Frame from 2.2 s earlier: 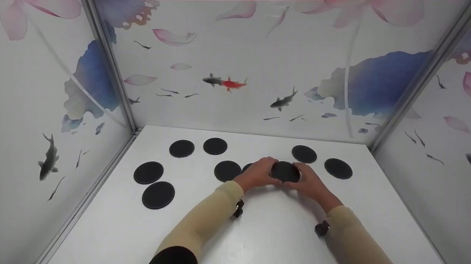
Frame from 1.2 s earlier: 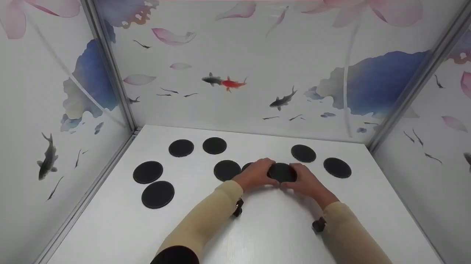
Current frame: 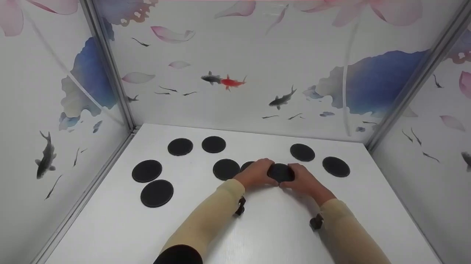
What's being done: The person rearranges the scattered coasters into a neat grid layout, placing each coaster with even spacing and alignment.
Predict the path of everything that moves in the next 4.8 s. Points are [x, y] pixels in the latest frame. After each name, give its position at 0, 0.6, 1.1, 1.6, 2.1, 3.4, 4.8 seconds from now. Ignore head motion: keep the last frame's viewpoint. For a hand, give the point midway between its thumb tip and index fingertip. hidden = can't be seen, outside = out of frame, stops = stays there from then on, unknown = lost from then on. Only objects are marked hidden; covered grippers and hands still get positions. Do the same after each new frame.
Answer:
left hand: [279, 177] [279, 178] [279, 178] [280, 179] [279, 179] [251, 168] [171, 178]
right hand: [286, 175] [286, 176] [285, 177] [286, 177] [286, 177] [273, 173] [215, 182]

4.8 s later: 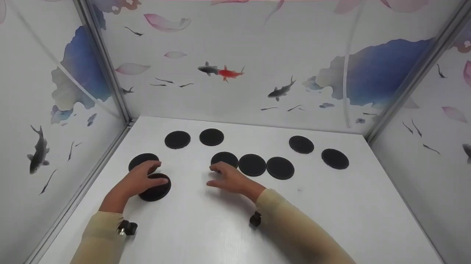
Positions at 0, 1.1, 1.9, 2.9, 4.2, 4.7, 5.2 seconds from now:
round black coaster: [155, 187] [155, 187] [155, 187] [157, 187] [178, 181] [192, 182] [202, 183]
left hand: [169, 172] [156, 187] [157, 188] [161, 190] [182, 184] [194, 185] [204, 186]
right hand: [213, 175] [171, 186] [166, 188] [166, 188] [187, 181] [200, 182] [210, 184]

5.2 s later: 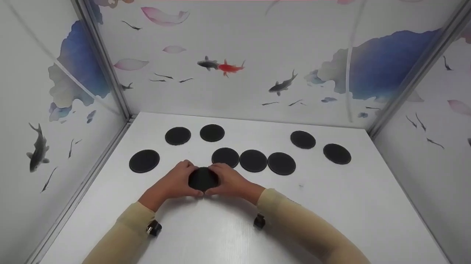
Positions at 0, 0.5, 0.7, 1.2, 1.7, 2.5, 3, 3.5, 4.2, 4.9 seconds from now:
round black coaster: [203, 180] [214, 179] [216, 180] [222, 182] stops
left hand: [205, 182] [214, 183] [218, 183] [222, 184] [225, 185] [226, 185] [226, 184] [226, 185] [226, 185] [227, 175]
right hand: [211, 181] [220, 180] [224, 180] [228, 182] [229, 183] [229, 185] [229, 184] [229, 184] [229, 185] [253, 175]

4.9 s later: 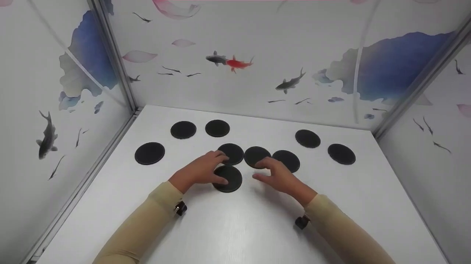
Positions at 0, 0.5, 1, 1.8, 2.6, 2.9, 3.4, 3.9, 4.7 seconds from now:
round black coaster: [341, 154] [341, 154] [341, 154] [341, 154] [341, 152] [340, 152] [340, 152] [337, 152] [327, 151]
right hand: [257, 171] [275, 175] [296, 164] [347, 151] [343, 153] [342, 153] [341, 155] [338, 156] [329, 153]

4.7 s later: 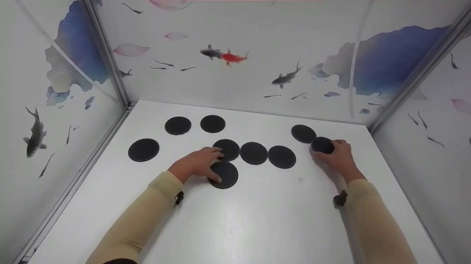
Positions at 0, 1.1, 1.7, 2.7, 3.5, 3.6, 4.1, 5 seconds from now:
round black coaster: [323, 146] [302, 150] [287, 155] [266, 164] [257, 174] [256, 175] stops
right hand: [324, 149] [304, 151] [289, 157] [269, 165] [260, 174] [259, 175] [256, 176] [255, 177]

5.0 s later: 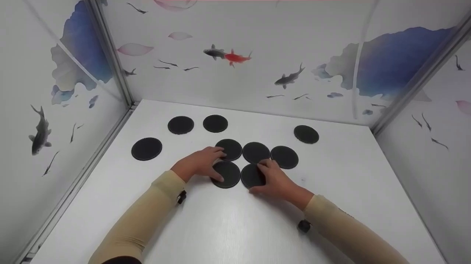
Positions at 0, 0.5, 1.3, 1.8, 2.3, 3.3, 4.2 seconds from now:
right hand: [257, 177] [257, 178] [256, 178] [264, 168] [293, 144] [311, 130] [305, 132]

